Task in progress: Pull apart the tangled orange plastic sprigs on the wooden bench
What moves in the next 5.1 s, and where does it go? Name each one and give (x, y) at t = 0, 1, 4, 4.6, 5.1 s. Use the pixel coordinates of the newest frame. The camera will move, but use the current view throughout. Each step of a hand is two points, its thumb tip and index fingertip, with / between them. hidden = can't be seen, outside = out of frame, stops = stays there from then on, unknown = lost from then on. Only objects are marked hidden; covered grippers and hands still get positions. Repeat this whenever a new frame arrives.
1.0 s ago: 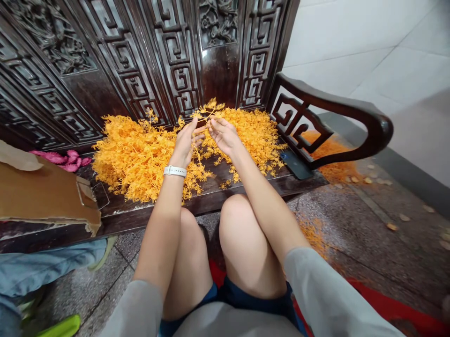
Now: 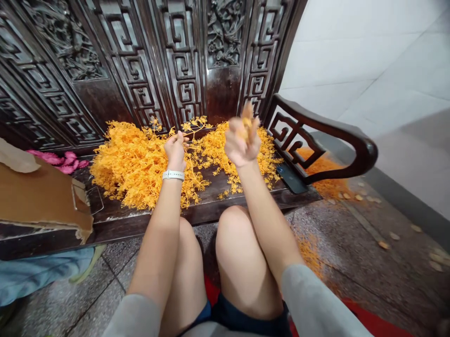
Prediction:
orange plastic sprig: (191, 128) (165, 110) (174, 138) (198, 133) (238, 146)
left hand: (180, 130)/(184, 136) (163, 122)/(168, 132) (181, 142)/(185, 145) (206, 146)/(208, 150) (235, 152)/(234, 157)
right hand: (233, 120)/(217, 126) (269, 191)/(219, 167) (202, 167)/(214, 176) (274, 123)/(264, 142) (252, 131)/(246, 140)

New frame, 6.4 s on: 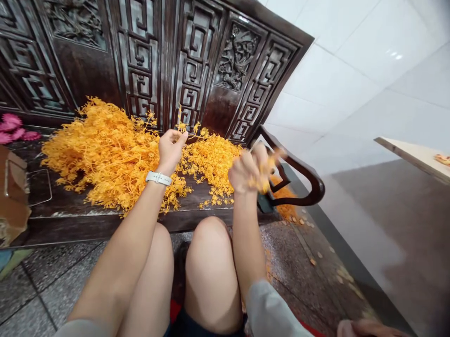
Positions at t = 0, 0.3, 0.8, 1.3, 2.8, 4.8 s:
orange plastic sprig: (187, 129) (193, 133) (207, 149) (205, 160) (209, 183) hidden
left hand: (186, 132)/(182, 138) (193, 137)/(189, 139) (207, 150)/(198, 153) (208, 166)/(200, 167) (228, 174)/(220, 165) (181, 157)/(181, 155)

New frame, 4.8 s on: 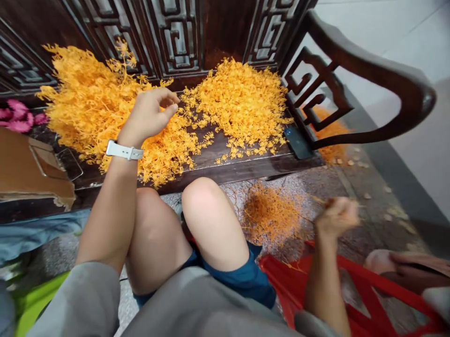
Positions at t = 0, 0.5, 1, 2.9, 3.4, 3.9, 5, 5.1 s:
orange plastic sprig: hidden hidden hidden outside outside outside (200, 92) (201, 88)
left hand: (179, 107)/(181, 105) (162, 128)/(163, 116) (134, 86)/(141, 90) (135, 128)/(111, 111) (125, 122)/(97, 112) (192, 73)/(176, 37) (210, 93)/(199, 99) (210, 96)/(198, 100)

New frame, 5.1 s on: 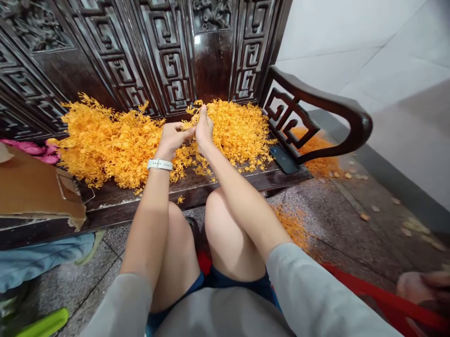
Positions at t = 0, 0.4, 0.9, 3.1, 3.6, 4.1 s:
orange plastic sprig: (193, 124) (190, 134) (194, 136) (159, 129) (183, 118) (193, 124)
left hand: (200, 129)/(191, 132) (196, 112)/(192, 128) (193, 114)/(191, 128) (160, 128)/(158, 142) (189, 127)/(182, 113) (190, 120)/(193, 128)
right hand: (203, 99)/(191, 113) (200, 98)/(196, 117) (212, 98)/(204, 115) unknown

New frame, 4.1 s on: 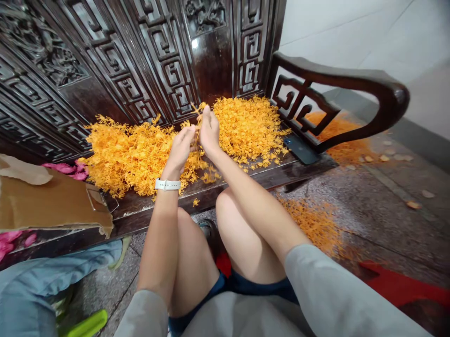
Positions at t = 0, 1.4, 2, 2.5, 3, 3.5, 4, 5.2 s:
orange plastic sprig: (198, 129) (189, 148) (188, 153) (175, 149) (175, 151) (192, 141) (200, 137) (177, 120)
left hand: (195, 126)/(199, 134) (193, 134)/(189, 133) (182, 119)/(181, 138) (151, 127)/(157, 139) (136, 128)/(148, 141) (179, 119)/(181, 135) (206, 135)/(201, 145) (177, 126)/(176, 129)

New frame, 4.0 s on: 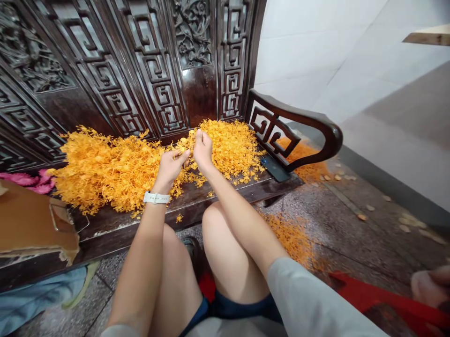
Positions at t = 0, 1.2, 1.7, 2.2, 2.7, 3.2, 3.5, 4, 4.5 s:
orange plastic sprig: (187, 152) (165, 135) (193, 142) (194, 158) (177, 165) (188, 134) (196, 129) (171, 138) (149, 119)
left hand: (192, 150)/(187, 159) (165, 140)/(164, 143) (198, 146)/(199, 147) (205, 159)/(201, 165) (175, 164)/(173, 166) (194, 136)/(192, 140) (203, 132)/(202, 135) (179, 139)/(178, 143) (151, 110)/(167, 127)
right hand: (195, 125)/(194, 140) (237, 126)/(228, 133) unknown

